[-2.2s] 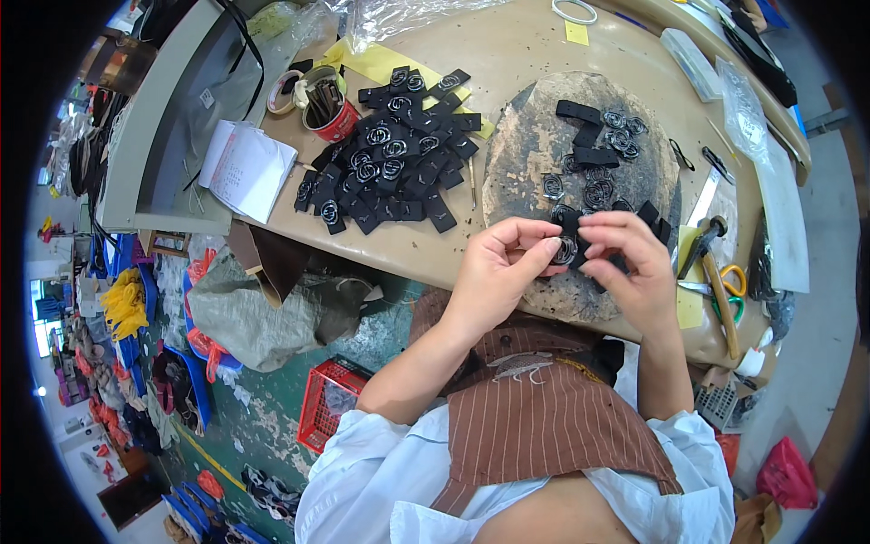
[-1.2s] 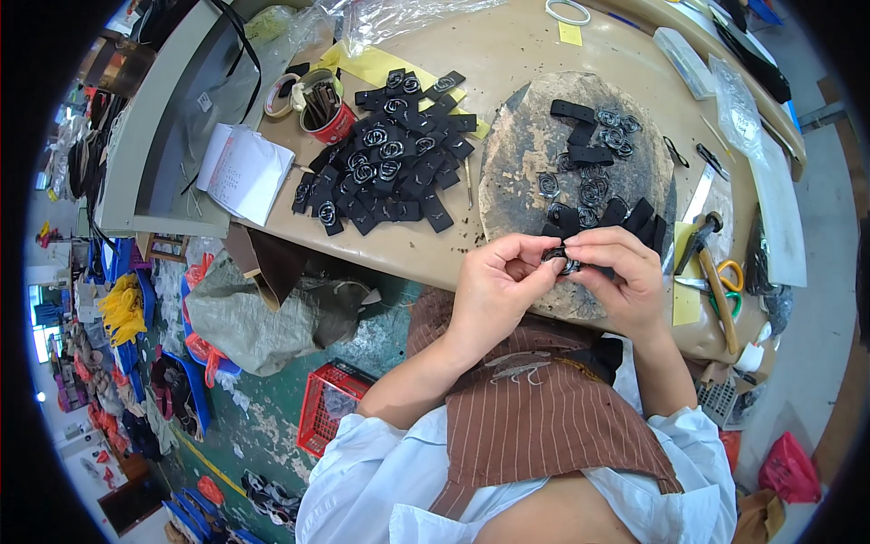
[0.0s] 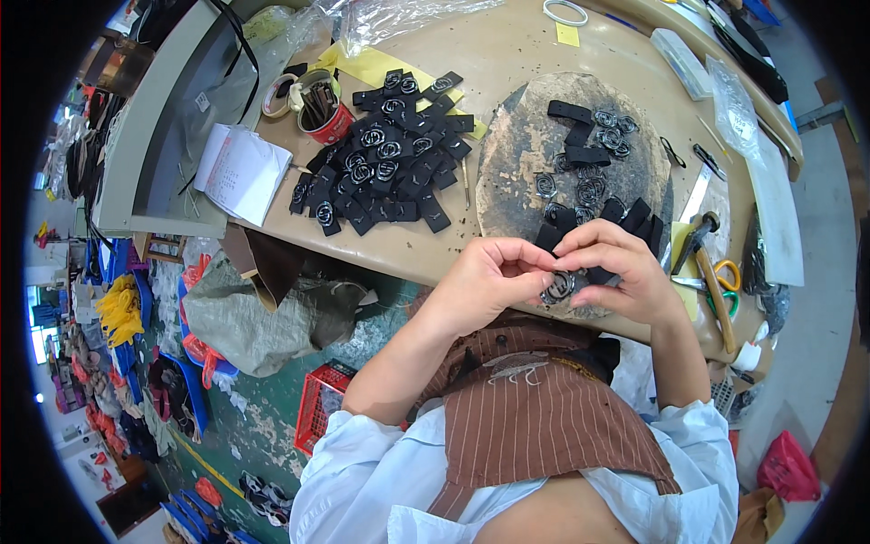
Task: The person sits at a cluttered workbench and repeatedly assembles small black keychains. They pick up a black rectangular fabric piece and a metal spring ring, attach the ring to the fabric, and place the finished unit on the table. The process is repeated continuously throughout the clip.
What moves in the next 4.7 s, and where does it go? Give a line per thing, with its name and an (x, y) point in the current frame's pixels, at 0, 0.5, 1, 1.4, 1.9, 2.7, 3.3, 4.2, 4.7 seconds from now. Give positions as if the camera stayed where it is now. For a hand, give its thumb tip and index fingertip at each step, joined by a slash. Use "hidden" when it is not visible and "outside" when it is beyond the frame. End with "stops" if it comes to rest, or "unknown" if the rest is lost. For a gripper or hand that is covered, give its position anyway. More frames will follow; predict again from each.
metal rose-shaped ring: (561, 284) (596, 311) (583, 297) (580, 293) (582, 290) (579, 254) (559, 279) (410, 167) (410, 167)
black fabric strip: (548, 237) (548, 237) (562, 241) (581, 260) (588, 273) (580, 252) (560, 276) (410, 168) (410, 168)
left hand: (548, 277)/(555, 268) (553, 292)/(545, 269) (547, 240)/(553, 228) (562, 266)/(573, 241) (567, 283)/(579, 262) (561, 261)/(558, 238) (545, 286)/(545, 258) (526, 222)/(516, 187) (550, 213)/(555, 198)
right hand: (572, 303)/(563, 264) (605, 316)/(608, 304) (590, 306)/(600, 284) (588, 306)/(594, 293) (586, 300)/(594, 284) (586, 268)/(589, 252) (568, 289)/(574, 275) (595, 184)/(598, 182) (575, 217)/(573, 204)

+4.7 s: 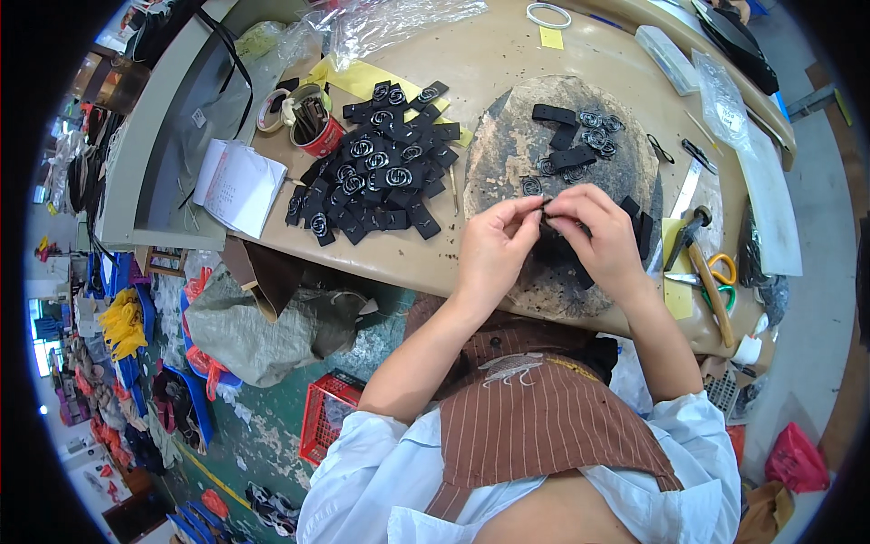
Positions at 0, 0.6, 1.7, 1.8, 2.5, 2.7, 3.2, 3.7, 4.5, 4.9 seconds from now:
metal rose-shaped ring: (546, 208) (542, 197) (535, 210) (534, 210) (536, 244) (536, 253) (548, 262) (548, 260) (552, 259) (552, 303)
left hand: (536, 215)/(540, 201) (537, 208)/(535, 193) (522, 220)/(523, 202) (521, 220)/(522, 203) (525, 244)/(525, 230) (529, 254)/(529, 240) (538, 260)/(538, 248) (537, 259)/(535, 245) (542, 260)/(536, 223) (545, 302)/(543, 251)
right hand: (560, 218)/(557, 206) (559, 210)/(556, 199) (544, 200)/(537, 194) (545, 200)/(538, 193) (565, 224)/(559, 201) (557, 254)/(549, 238) (562, 265)/(565, 259) (555, 287)/(559, 253) (553, 285)/(567, 258) (562, 318)/(552, 280)

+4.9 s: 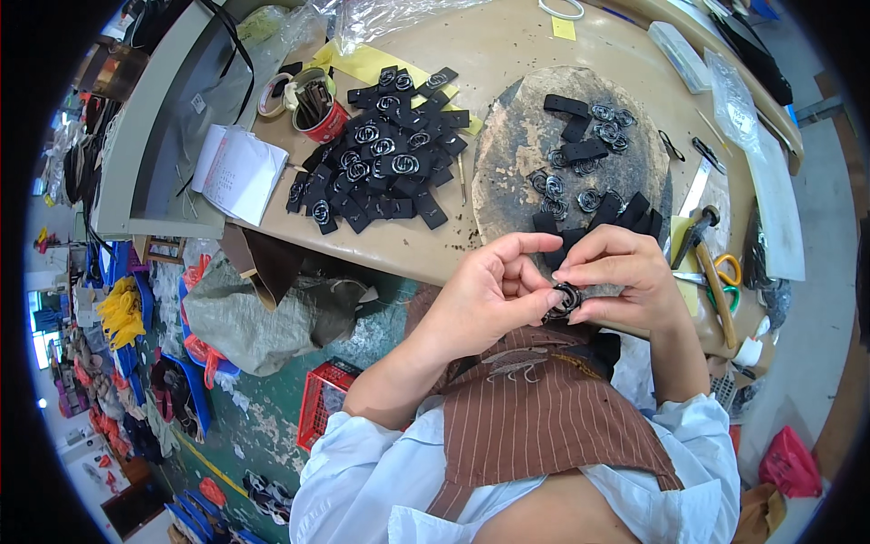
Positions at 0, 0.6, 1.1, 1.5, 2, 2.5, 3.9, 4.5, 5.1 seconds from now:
metal rose-shaped ring: (563, 299) (566, 305) (612, 307) (607, 284) (586, 286) (574, 283) (573, 272) (564, 308) (544, 286)
black fabric strip: (545, 223) (545, 223) (545, 223) (563, 231) (574, 253) (572, 261) (575, 268) (569, 313) (546, 282)
left hand: (556, 298)/(554, 245) (563, 309)/(563, 263) (547, 274)/(559, 248) (535, 238)/(548, 219) (557, 259)/(565, 231) (561, 269)/(569, 248) (568, 286)/(567, 260) (559, 337)/(561, 283) (540, 295)/(531, 282)
right hand: (572, 315)/(564, 276) (567, 314)/(571, 298) (622, 304)/(618, 291) (608, 295)/(621, 261) (591, 296)/(601, 280) (582, 289)/(588, 275) (579, 286)/(584, 262) (574, 320)/(590, 319) (557, 293)/(563, 268)

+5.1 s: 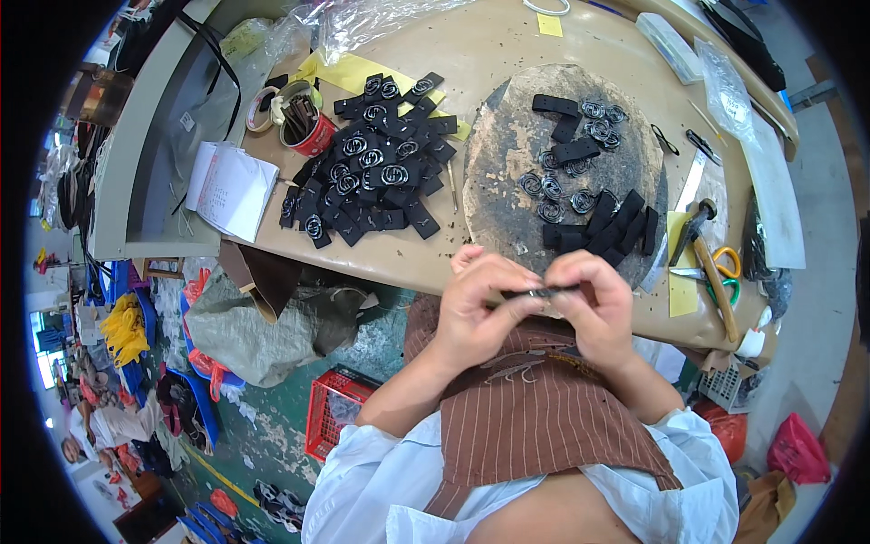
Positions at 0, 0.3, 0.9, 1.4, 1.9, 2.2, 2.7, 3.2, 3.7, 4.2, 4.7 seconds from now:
black fabric strip: (540, 292) (487, 230) (390, 127) stops
metal rose-shaped ring: (551, 186) (551, 186) (553, 204) (545, 275) (548, 280) (545, 283) (560, 298) (564, 292) (569, 305) (672, 292) (614, 295)
left hand: (536, 301)/(526, 289) (401, 183)/(379, 163) (544, 214)/(545, 198) (540, 266)/(546, 265) (540, 270)/(543, 272) (539, 272)/(545, 264) (540, 309)/(543, 289) (542, 292)/(544, 279) (546, 305)/(544, 293) (596, 256)/(586, 220) (577, 255)/(577, 240)
right hand: (553, 299)/(558, 274) (585, 210)/(585, 185) (565, 225)/(563, 207) (566, 277)/(565, 260) (557, 293)/(556, 259) (557, 289)/(561, 269) (560, 317)/(572, 290) (561, 309)/(572, 279) (564, 324)/(572, 292) (674, 303)/(689, 288) (616, 307)/(628, 287)

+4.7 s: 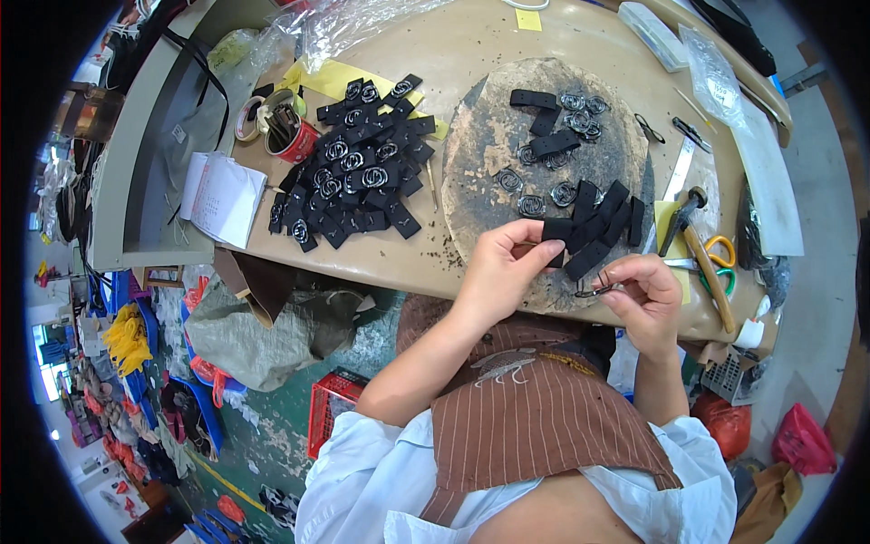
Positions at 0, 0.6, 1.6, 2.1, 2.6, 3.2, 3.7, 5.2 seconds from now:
metal rose-shaped ring: (594, 288) (566, 294) (559, 276) (553, 281) (557, 257) (555, 255) (536, 256) (531, 288)
black fabric strip: (556, 238) (562, 267) (551, 267) (550, 280) (552, 257) (551, 254) (534, 254) (538, 280)
left hand: (558, 250)/(559, 234) (545, 279)/(541, 228) (544, 290)/(548, 249) (542, 293)/(542, 240) (539, 269)/(529, 242) (540, 264)/(536, 246) (530, 270)/(525, 261) (520, 293)/(522, 279)
right hand: (599, 301)/(609, 280) (575, 299)/(585, 290) (560, 280)/(568, 249) (558, 279)/(564, 268) (561, 280)/(561, 249) (565, 268)/(565, 248) (554, 261)/(544, 250) (534, 305)/(539, 293)

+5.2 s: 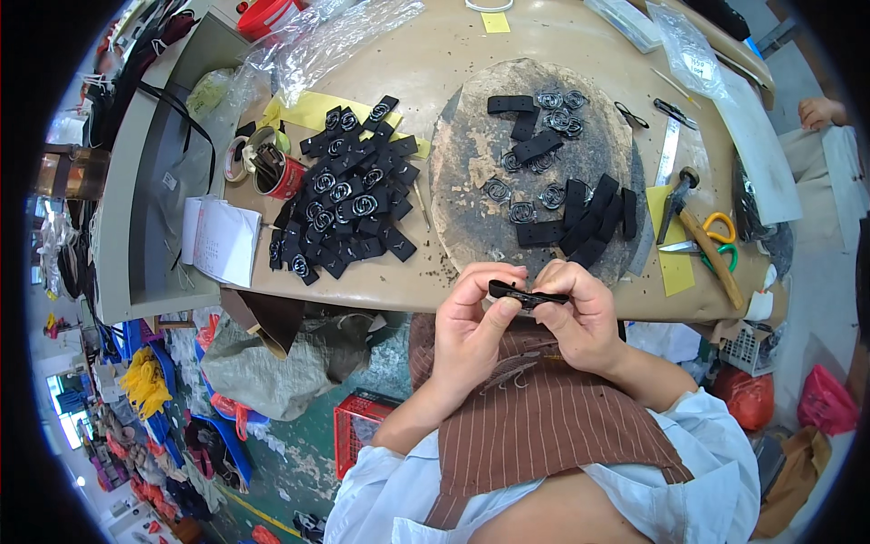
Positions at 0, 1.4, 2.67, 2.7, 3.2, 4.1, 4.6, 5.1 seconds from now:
metal rose-shaped ring: (552, 196) (518, 248) (533, 247) (533, 246) (532, 262) (539, 281) (618, 254) (545, 243)
black fabric strip: (537, 147) (537, 147) (537, 147) (537, 147) (537, 147) (537, 147) (540, 150) (507, 190)
left hand: (517, 304)/(518, 290) (526, 254)/(526, 231) (513, 244)/(512, 238) (512, 245)/(511, 239) (508, 251)/(506, 245) (530, 277)/(525, 273) (529, 153)/(524, 134) (501, 186)/(504, 183)
right hand: (532, 315)/(536, 301) (547, 261)/(543, 246) (544, 244)/(544, 236) (544, 246)/(543, 235) (532, 284)/(533, 247) (543, 295)/(542, 266) (616, 263)/(623, 235) (554, 258)/(552, 240)

